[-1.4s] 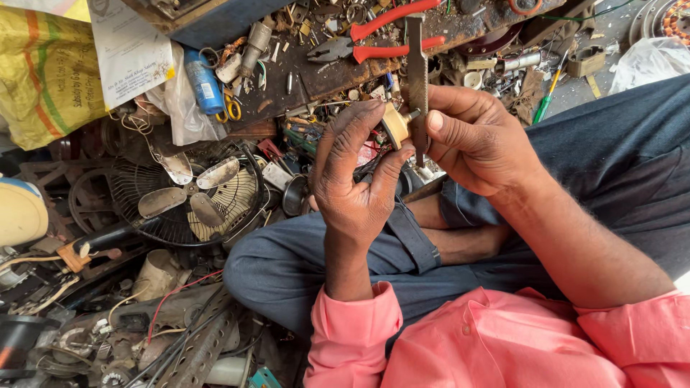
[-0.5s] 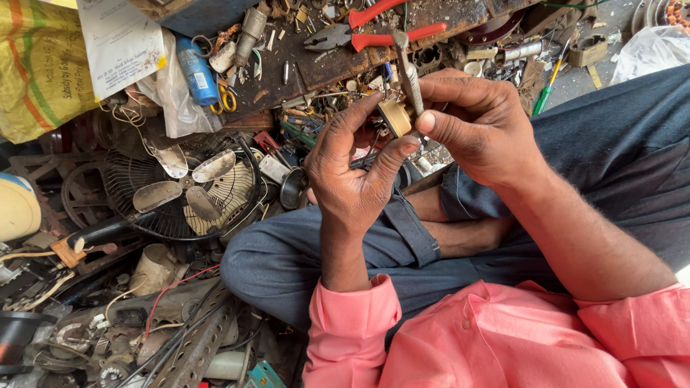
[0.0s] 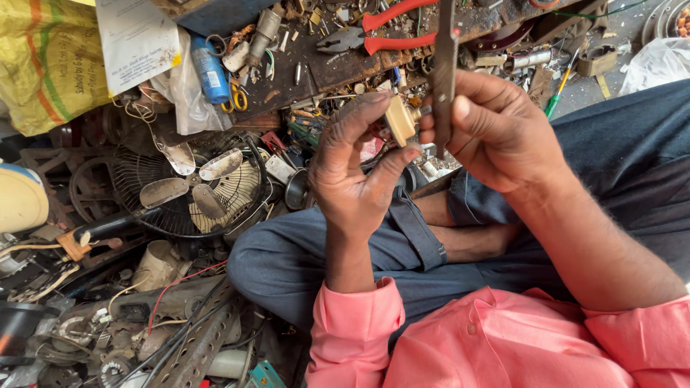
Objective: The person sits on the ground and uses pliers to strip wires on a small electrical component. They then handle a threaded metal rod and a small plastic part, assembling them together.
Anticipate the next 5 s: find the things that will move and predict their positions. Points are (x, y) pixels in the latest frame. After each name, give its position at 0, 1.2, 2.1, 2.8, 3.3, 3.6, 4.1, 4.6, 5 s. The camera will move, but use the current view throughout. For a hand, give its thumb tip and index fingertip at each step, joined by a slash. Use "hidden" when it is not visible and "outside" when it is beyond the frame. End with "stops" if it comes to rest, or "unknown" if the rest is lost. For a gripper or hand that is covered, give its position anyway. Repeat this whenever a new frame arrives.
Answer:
small round beige plastic part with metal shaft: (399, 120) (408, 120) (407, 116) (415, 121) (412, 110) (399, 107) (417, 122) (397, 116) (402, 111)
flat metal bar with threaded edges: (444, 73) (425, 91) (470, 76) (484, 101) (468, 101) (451, 95) (432, 79) (413, 85) (427, 82)
left hand: (419, 150)/(381, 110) (420, 142)/(392, 104) (425, 142)/(391, 103) (430, 151)/(399, 107) (420, 137)/(391, 99) (414, 133)/(384, 87) (421, 145)/(405, 103) (403, 135)/(386, 95) (409, 133)/(392, 92)
right hand: (463, 108)/(433, 82) (438, 127)/(430, 91) (477, 83)/(448, 90) (443, 113)/(449, 120) (461, 78)/(443, 77) (459, 88)/(433, 64) (436, 94)/(416, 79) (415, 97)/(398, 80) (427, 89)/(412, 68)

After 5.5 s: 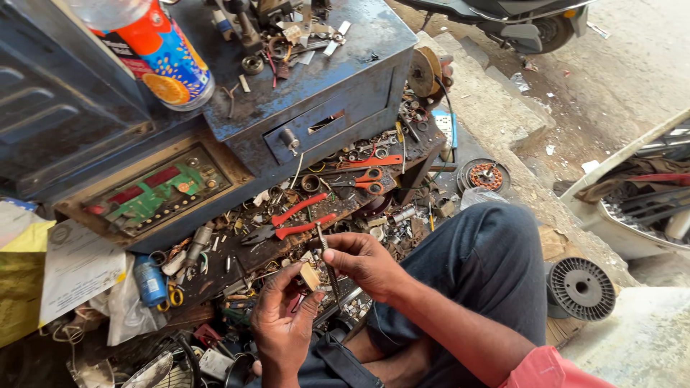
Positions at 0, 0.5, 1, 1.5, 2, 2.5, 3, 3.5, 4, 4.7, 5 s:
flat metal bar with threaded edges: (328, 260) (326, 254) (329, 251) (325, 250) (330, 259) (325, 257) (342, 261) (328, 259) (327, 268) (318, 279) (320, 267)
left hand: (322, 292)/(299, 265) (324, 288)/(301, 264) (331, 290)/(309, 264) (325, 285)/(302, 260) (329, 294)/(305, 267) (329, 297)/(307, 270) (337, 293)/(307, 269) (334, 292)/(309, 265) (329, 299)/(302, 270) (320, 293)/(301, 267) (315, 291)/(296, 262)
right hand: (326, 255)/(313, 245) (325, 259)/(314, 248) (328, 254)/(317, 244) (328, 262)/(317, 246) (329, 262)/(319, 249) (329, 263)/(319, 246) (347, 254)/(330, 248) (342, 263)/(331, 246) (340, 272)/(334, 258) (330, 279)/(325, 254) (332, 276)/(333, 266)

